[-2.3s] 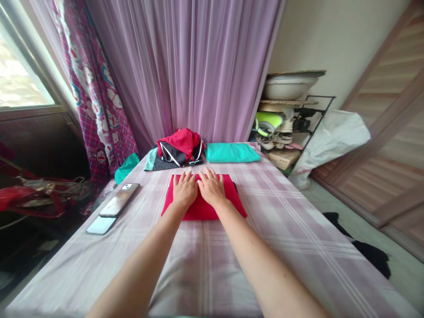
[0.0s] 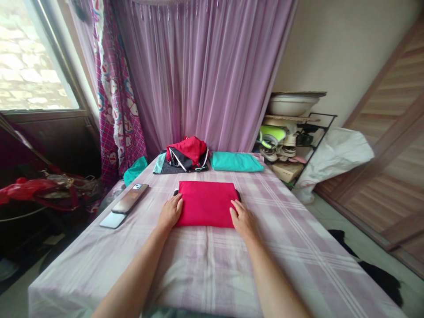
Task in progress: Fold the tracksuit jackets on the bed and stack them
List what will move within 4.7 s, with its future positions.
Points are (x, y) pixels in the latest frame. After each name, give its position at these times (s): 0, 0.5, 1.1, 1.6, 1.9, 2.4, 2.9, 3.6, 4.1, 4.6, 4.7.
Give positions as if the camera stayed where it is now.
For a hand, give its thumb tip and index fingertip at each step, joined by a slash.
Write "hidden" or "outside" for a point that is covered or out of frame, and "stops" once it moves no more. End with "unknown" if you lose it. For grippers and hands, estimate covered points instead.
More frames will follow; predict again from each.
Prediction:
left hand: (181, 200)/(183, 195) (177, 205)/(172, 204) (176, 205)/(175, 200) (176, 205)/(175, 200) (176, 206)/(176, 199) (191, 188)/(196, 183) (200, 191)/(199, 186) (201, 193)/(200, 187) stops
right hand: (232, 208)/(230, 201) (239, 208)/(243, 210) (237, 206)/(237, 205) (241, 208)/(241, 202) (241, 207)/(242, 201) (222, 185)/(222, 177) (212, 192)/(211, 187) (211, 193)/(211, 187) (211, 192)/(210, 187) (206, 194)/(204, 185) (207, 193)/(202, 188)

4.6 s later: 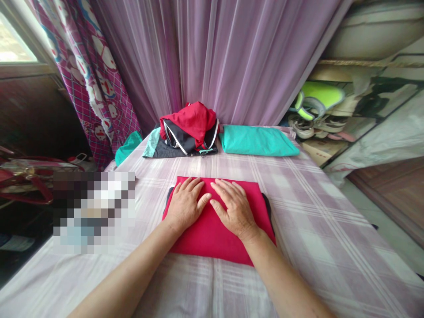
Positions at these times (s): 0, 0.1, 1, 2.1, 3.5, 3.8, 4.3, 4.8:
left hand: (208, 195)/(206, 183) (209, 195)/(206, 182) (210, 195)/(205, 183) (211, 197)/(205, 183) (206, 195)/(202, 179) (204, 193)/(198, 179) (191, 186)/(191, 177) (174, 202)/(169, 203)
right hand: (213, 199)/(209, 184) (213, 199)/(207, 188) (216, 197)/(209, 193) (215, 197)/(209, 194) (222, 192)/(222, 181) (232, 188)/(231, 181) (238, 188)/(236, 181) (258, 212)/(264, 223)

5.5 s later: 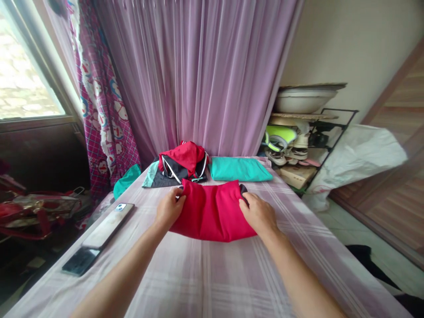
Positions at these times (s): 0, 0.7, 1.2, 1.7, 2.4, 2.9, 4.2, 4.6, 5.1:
folded red jacket: (213, 211) (238, 162) stops
red and navy tracksuit jacket with badge: (184, 161) (184, 161) (184, 161) (184, 161) (186, 159) (185, 168) hidden (222, 195) (224, 206)
left hand: (183, 196)/(183, 195) (215, 173)/(211, 169) (197, 198)/(197, 198) (183, 190)/(181, 190) (187, 166)/(187, 167) (190, 184)/(190, 188) unknown
right hand: (243, 199)/(241, 200) (255, 164)/(258, 161) (242, 197)/(244, 189) (235, 203)/(235, 196) (233, 202)/(232, 195) (234, 202)/(233, 195) (249, 219)/(245, 216) (284, 220)/(282, 216) (283, 217)/(295, 215)

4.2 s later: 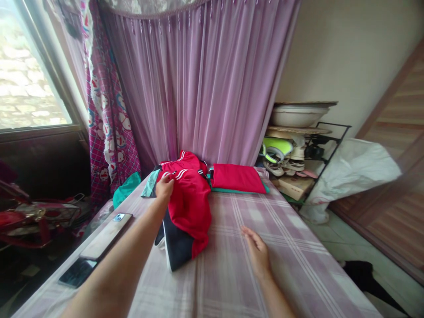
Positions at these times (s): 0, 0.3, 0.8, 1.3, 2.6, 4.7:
red and navy tracksuit jacket with badge: hidden (218, 208) (221, 219) (219, 219) (218, 224) (176, 171)
right hand: (244, 233)/(241, 230) (279, 236)/(277, 231) (277, 232)/(291, 230) (287, 239)/(301, 231) (203, 227)/(198, 221) (248, 133)/(244, 134)

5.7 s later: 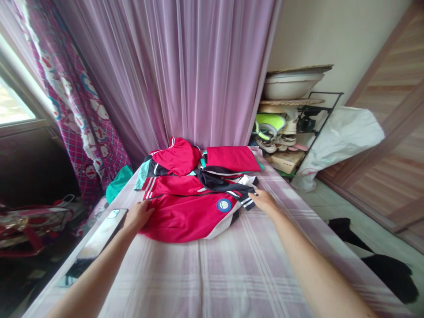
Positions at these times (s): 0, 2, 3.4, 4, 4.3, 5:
red and navy tracksuit jacket with badge: (195, 205) (196, 203) (195, 185) (191, 193) (189, 193) (193, 209)
left hand: (153, 208)/(151, 202) (174, 181)/(173, 171) (168, 191)/(168, 196) (168, 201)/(167, 201) (167, 203)/(167, 203) unknown
right hand: (249, 193)/(249, 195) (257, 195)/(259, 192) unknown

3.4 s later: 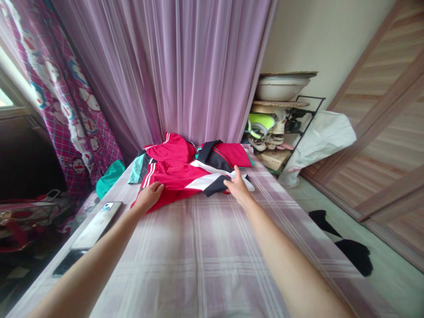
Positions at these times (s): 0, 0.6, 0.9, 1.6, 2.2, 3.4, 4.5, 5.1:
red and navy tracksuit jacket with badge: (189, 179) (185, 186) (183, 187) (188, 200) (187, 210) (191, 202) stops
left hand: (162, 185)/(162, 190) (163, 194)/(161, 195) (161, 196)/(161, 196) unknown

